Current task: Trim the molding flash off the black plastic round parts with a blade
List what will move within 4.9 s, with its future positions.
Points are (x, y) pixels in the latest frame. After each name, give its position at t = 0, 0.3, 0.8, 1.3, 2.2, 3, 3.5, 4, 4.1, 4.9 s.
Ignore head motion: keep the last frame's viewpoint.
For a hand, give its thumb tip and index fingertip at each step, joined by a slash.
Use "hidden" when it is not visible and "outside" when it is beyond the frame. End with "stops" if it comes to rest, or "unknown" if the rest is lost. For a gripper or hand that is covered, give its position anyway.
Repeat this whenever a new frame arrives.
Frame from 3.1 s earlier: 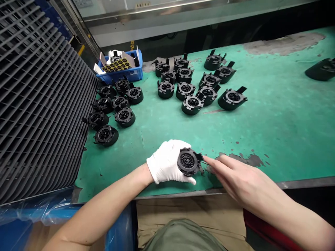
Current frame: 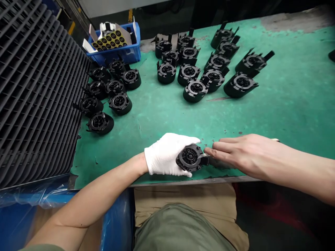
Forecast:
black round plastic part: (191, 158) (192, 157) (190, 154) (190, 154) (190, 154) (195, 156) (194, 158) (194, 157) (194, 156) (198, 157)
white-handled scalpel blade: (207, 155) (207, 156) (209, 161) (202, 160) (212, 163) (217, 158) (215, 158) (212, 158) (212, 157) (221, 177)
left hand: (194, 179)/(202, 144) (194, 178)/(200, 146) (199, 180)/(186, 145) (202, 177)/(185, 151) (189, 166)/(197, 137) (198, 183)/(202, 140) (199, 180)/(200, 141) (197, 179)/(199, 141) (198, 179)/(200, 141) (216, 180)/(201, 152)
right hand: (224, 152)/(203, 156) (219, 151)/(204, 156) (224, 170)/(207, 156) (223, 178)/(203, 155) (229, 173)/(209, 154) (236, 156)/(211, 152) unknown

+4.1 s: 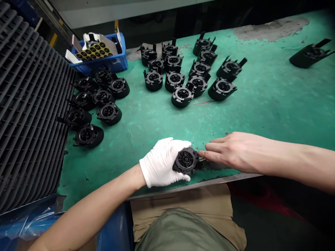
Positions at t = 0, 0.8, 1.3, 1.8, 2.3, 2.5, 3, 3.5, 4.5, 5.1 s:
black round plastic part: (186, 160) (191, 160) (191, 161) (193, 160) (192, 163) (191, 170) (222, 122) (222, 127) (210, 120) (204, 139)
white-handled scalpel blade: (203, 160) (212, 179) (232, 188) (221, 187) (236, 163) (212, 159) (230, 153) (221, 141) (234, 120) (224, 131)
left hand: (192, 183)/(190, 145) (209, 182)/(193, 155) (201, 186)/(192, 144) (203, 186)/(193, 138) (195, 174)/(192, 144) (202, 190)/(195, 152) (170, 155)/(170, 141) (161, 157)/(162, 149) (170, 156)/(173, 145) (181, 162)/(175, 140)
right hand: (214, 152)/(201, 158) (215, 180)/(205, 160) (231, 189)/(222, 184) (215, 189)/(209, 180) (230, 164)/(223, 156) (207, 155)/(196, 152) (229, 138)/(214, 138) (225, 135)/(216, 139) (220, 117)/(221, 113) (218, 128)/(208, 128)

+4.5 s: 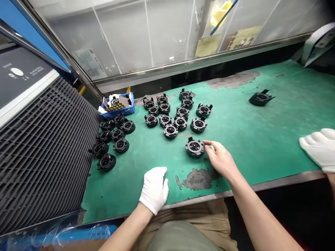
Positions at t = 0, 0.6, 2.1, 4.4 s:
black round plastic part: (195, 148) (189, 164) (187, 168) (184, 167)
white-handled scalpel blade: (212, 148) (202, 157) (200, 166) hidden
left hand: (164, 178)/(166, 168) (174, 184)/(167, 165) (199, 175)/(187, 167) (194, 179)/(182, 154)
right hand: (201, 146)/(203, 142) (196, 155)/(193, 154) (211, 167)/(199, 164) unknown

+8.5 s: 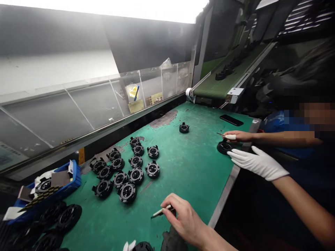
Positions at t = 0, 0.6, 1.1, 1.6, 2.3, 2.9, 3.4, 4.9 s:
black round plastic part: hidden outside outside outside outside (154, 229) (154, 227) (156, 227)
white-handled scalpel blade: (163, 211) (162, 224) (169, 234) (158, 216) (160, 218) (172, 213) (173, 210) (174, 204)
right hand: (163, 207)/(161, 209) (168, 218)/(165, 221) (168, 238)/(167, 222) (166, 227)/(165, 219) (162, 233)/(161, 219) (176, 219)/(173, 214) (173, 215)/(174, 213) (175, 207)/(178, 208)

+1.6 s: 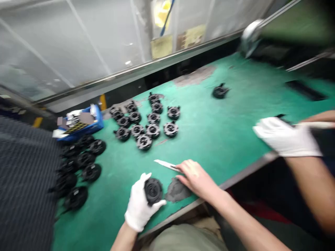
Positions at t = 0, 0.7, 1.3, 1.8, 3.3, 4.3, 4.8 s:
black round plastic part: (153, 191) (154, 188) (165, 173) (166, 172) (167, 172) (165, 176) (165, 172)
white-handled scalpel blade: (170, 166) (171, 167) (184, 168) (185, 166) (187, 162) (190, 174) (183, 186)
left hand: (163, 198)/(146, 174) (164, 202)/(145, 173) (176, 188)/(158, 161) (175, 180)/(162, 166) (169, 184)/(158, 169) (162, 185)/(158, 181) (164, 189)/(165, 188)
right hand: (175, 175)/(176, 169) (171, 177)/(172, 168) (187, 173)/(184, 169) (185, 169)/(185, 168) (188, 165)/(190, 165) (188, 180)/(186, 170) (190, 193)/(182, 188)

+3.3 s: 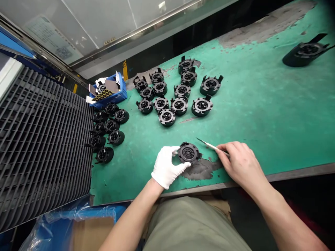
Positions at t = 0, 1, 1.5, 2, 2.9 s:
black round plastic part: (188, 153) (186, 156) (186, 153) (191, 160) (198, 158)
white-handled scalpel blade: (215, 148) (218, 161) (207, 171) (211, 166) (221, 155)
left hand: (189, 165)/(178, 148) (181, 163)/(177, 160) (183, 168)/(184, 167) (184, 170)/(196, 174) (200, 173)/(197, 173)
right hand: (216, 151)/(217, 152) (215, 166)/(213, 156) (214, 180)/(206, 172) unknown

